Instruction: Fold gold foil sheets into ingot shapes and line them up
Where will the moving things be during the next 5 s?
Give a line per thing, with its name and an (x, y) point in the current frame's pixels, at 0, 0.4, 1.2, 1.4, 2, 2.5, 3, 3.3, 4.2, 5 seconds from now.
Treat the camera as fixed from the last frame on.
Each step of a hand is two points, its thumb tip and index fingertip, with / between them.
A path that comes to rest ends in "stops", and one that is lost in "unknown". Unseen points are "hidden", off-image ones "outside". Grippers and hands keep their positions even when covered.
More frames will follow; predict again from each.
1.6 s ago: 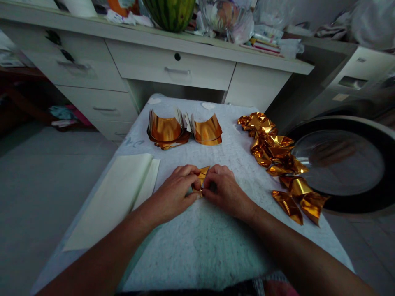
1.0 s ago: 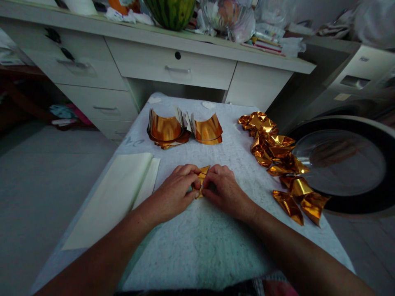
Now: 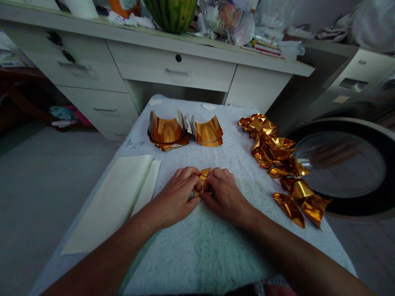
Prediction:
left hand: (196, 196)/(199, 194) (197, 197)/(201, 194) (197, 196)/(206, 182) (198, 196)/(211, 177) (199, 196)/(213, 177) (199, 194)/(211, 180) (200, 194)/(215, 175) (201, 196)/(214, 179) stops
right hand: (203, 193)/(204, 192) (203, 194)/(206, 188) (216, 174)/(217, 169) (214, 174)/(216, 171) (218, 175)/(218, 175) (215, 178)/(213, 175) (216, 176)/(208, 177) (215, 177)/(208, 177) (214, 178)/(208, 173) (214, 178)/(208, 172)

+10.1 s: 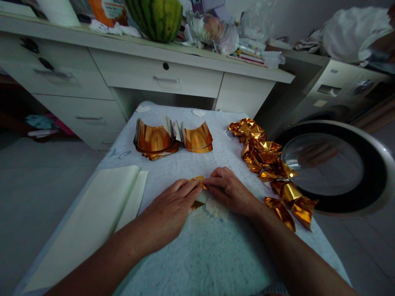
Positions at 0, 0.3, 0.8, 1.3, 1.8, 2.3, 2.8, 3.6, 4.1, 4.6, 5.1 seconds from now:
folded gold foil sheet: (201, 193) (201, 193) (200, 193) (201, 193) (201, 192) (201, 192) (200, 192) (200, 192) (199, 189) (193, 186) (193, 184)
left hand: (189, 204)/(205, 189) (191, 204)/(206, 188) (192, 203)/(205, 189) (191, 203)/(206, 187) (192, 204)/(206, 190) (193, 204)/(207, 189) (193, 204)/(208, 188) (194, 203)/(207, 188) (188, 197)/(205, 190) (182, 194)/(187, 185) (189, 193)/(185, 196)
right hand: (209, 188)/(199, 184) (206, 185)/(200, 183) (206, 184)/(200, 179) (206, 185)/(201, 182) (207, 189)/(201, 181) (205, 182)/(201, 181) (199, 201)/(202, 180) (212, 192)/(206, 182) (212, 191)/(204, 187) (203, 192)/(198, 189) (202, 188)/(200, 192)

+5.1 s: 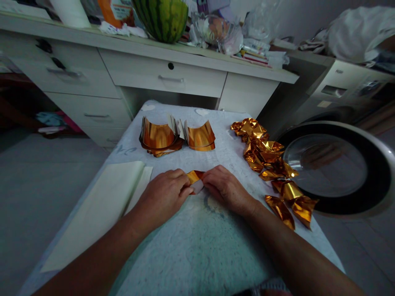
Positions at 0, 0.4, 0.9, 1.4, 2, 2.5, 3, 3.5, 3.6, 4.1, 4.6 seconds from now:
left hand: (191, 189)/(188, 192) (188, 188)/(189, 190) (189, 190)/(190, 193) (181, 188)/(185, 194) (189, 185)/(187, 190) (187, 184)/(183, 190) (186, 181)/(184, 189) (185, 181)/(183, 187) (185, 181)/(182, 187) (188, 182)/(183, 187) (185, 182)/(180, 189)

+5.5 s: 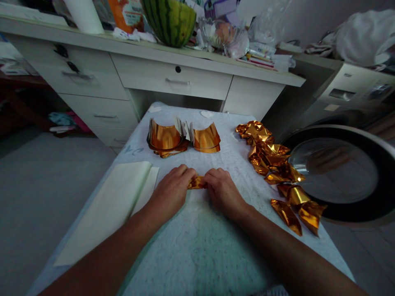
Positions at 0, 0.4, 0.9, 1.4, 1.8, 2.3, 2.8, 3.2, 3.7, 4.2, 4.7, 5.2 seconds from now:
left hand: (185, 183)/(194, 183) (194, 185)/(195, 186) (187, 183)/(194, 185) (187, 183)/(196, 183) (185, 182)/(195, 183) (184, 184)/(195, 187) (190, 186)/(195, 184) (193, 179)/(196, 180) (192, 182)/(199, 178) (192, 176)/(197, 174) (192, 176)/(198, 170) (191, 180)/(200, 172)
right hand: (209, 184)/(201, 188) (199, 184)/(201, 184) (194, 184)/(201, 183) (203, 183)/(205, 182) (210, 183)/(213, 178) (219, 184)/(217, 181) (209, 185)/(205, 184) (211, 179)/(207, 181) (211, 178)/(209, 182) (213, 181)/(206, 181) (214, 179)/(208, 177) (213, 176)/(209, 177)

